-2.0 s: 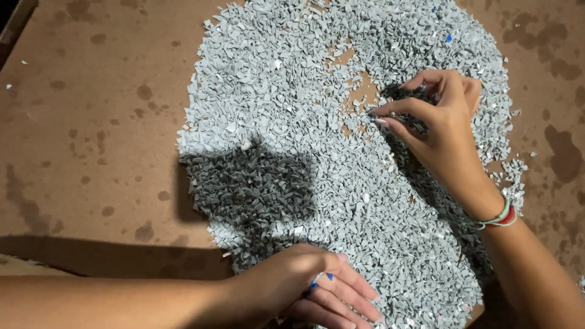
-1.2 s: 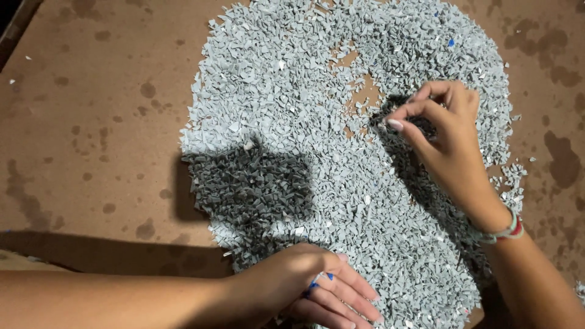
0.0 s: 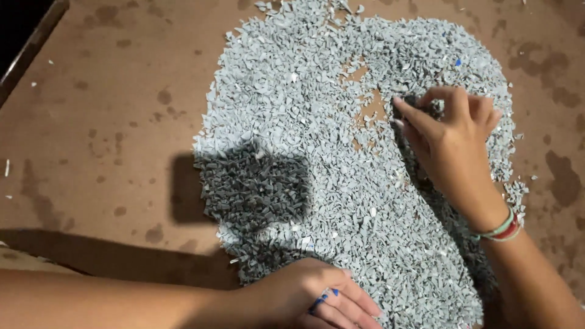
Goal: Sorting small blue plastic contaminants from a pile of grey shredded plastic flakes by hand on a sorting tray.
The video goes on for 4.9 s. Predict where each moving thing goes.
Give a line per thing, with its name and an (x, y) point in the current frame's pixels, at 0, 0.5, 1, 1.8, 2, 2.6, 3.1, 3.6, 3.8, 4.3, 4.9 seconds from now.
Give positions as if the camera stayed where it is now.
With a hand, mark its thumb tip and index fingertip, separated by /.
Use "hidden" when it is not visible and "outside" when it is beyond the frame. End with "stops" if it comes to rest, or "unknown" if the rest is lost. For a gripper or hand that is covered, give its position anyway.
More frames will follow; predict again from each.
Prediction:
left hand: (350, 283)/(375, 313) (354, 279)/(375, 312) (354, 274)/(375, 314) (349, 279)/(375, 313) (352, 273)/(374, 314) (353, 268)/(374, 314) (353, 273)/(376, 312) (355, 271)/(375, 310) (353, 275)/(375, 311) (354, 269)/(375, 310) (355, 266)/(374, 310)
right hand: (401, 124)/(399, 95) (402, 122)/(389, 94) (396, 141)/(382, 110) (381, 114)/(388, 95) (380, 118)/(386, 97) (381, 116)/(388, 101) (398, 159)/(420, 141) (382, 118)/(386, 103) (382, 120)/(386, 102) (382, 121)/(389, 110) (389, 116)/(395, 106)

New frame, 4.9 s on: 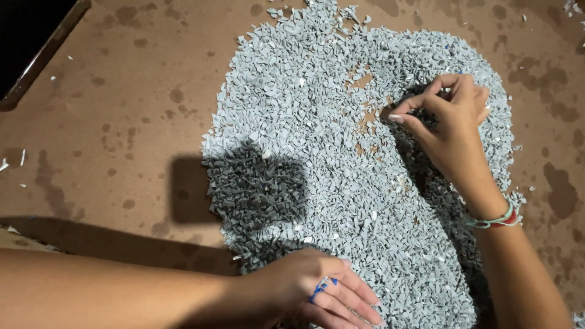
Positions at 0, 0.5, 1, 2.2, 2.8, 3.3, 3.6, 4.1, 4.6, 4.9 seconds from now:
left hand: (356, 264)/(374, 308) (353, 264)/(373, 305) (353, 264)/(375, 307) (344, 297)/(374, 310) (354, 267)/(375, 311) stops
right hand: (393, 120)/(399, 111) (388, 119)/(391, 108) (386, 119)/(391, 110) (362, 244)/(372, 238) (367, 81)/(372, 69) (368, 84)/(378, 73) (382, 133)/(394, 117) (378, 85)/(390, 74) (369, 84)/(379, 77) (371, 89)/(385, 79)

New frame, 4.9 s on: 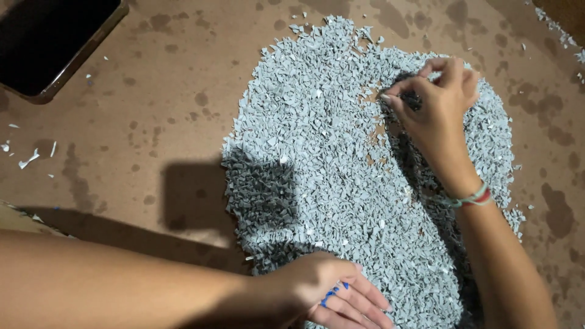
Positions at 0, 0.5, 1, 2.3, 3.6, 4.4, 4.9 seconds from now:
left hand: (361, 269)/(384, 311) (353, 259)/(369, 285) (357, 266)/(379, 311) (361, 261)/(383, 306) (363, 261)/(386, 305) (360, 258)/(369, 281) (361, 259)/(371, 274)
right hand: (382, 103)/(396, 94) (343, 300)/(361, 290) (375, 147)/(396, 95) (408, 99)/(401, 81) (376, 115)/(380, 104) (334, 281)/(359, 272) (330, 302)/(346, 279)

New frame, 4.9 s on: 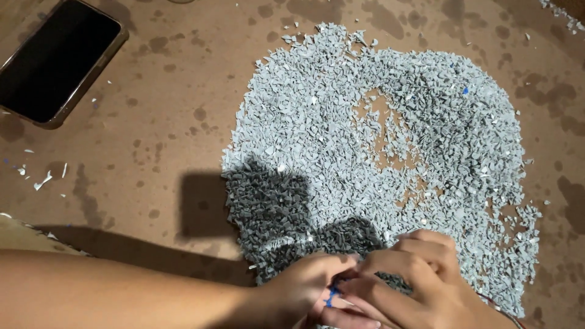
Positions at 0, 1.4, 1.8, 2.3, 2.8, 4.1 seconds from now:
left hand: (363, 268)/(372, 283) (358, 266)/(386, 304) (356, 266)/(385, 306) (359, 267)/(384, 304) (361, 265)/(386, 307) (362, 259)/(388, 299)
right hand: (326, 314)/(342, 289) (321, 100)/(347, 50) (339, 131)/(366, 73) (300, 73)/(335, 28) (400, 33)/(402, 24) (409, 40)/(417, 36)

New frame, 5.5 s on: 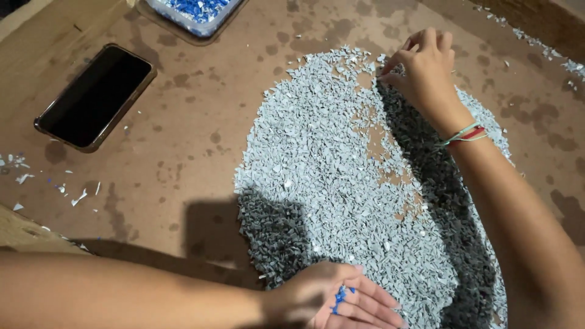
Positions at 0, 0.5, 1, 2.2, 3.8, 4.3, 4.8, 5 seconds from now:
left hand: (363, 269)/(392, 307) (361, 260)/(388, 296) (359, 266)/(388, 297) (361, 258)/(391, 296) (348, 210)/(334, 227) unknown
right hand: (381, 81)/(386, 71) (392, 77)/(398, 69) (385, 85)/(388, 74) (401, 106)/(403, 93) outside outside (398, 180)/(394, 166) (384, 164)/(382, 153)

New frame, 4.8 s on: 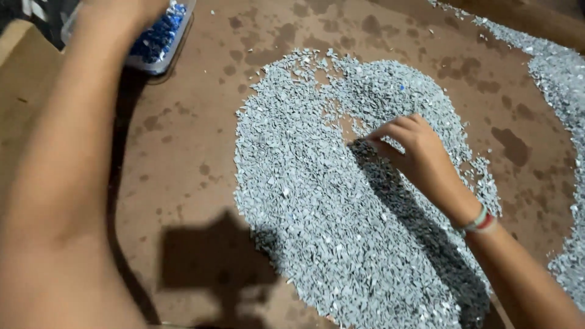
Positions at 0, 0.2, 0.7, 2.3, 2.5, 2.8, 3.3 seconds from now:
left hand: (173, 13)/(169, 4) (189, 54)/(189, 47) (192, 89)/(199, 80) unknown
right hand: (375, 150)/(369, 139) (359, 139)/(355, 130) (355, 137)/(350, 129) (385, 126)/(384, 127) (389, 129)/(387, 129) (373, 168)/(369, 163) (383, 206)/(360, 196)

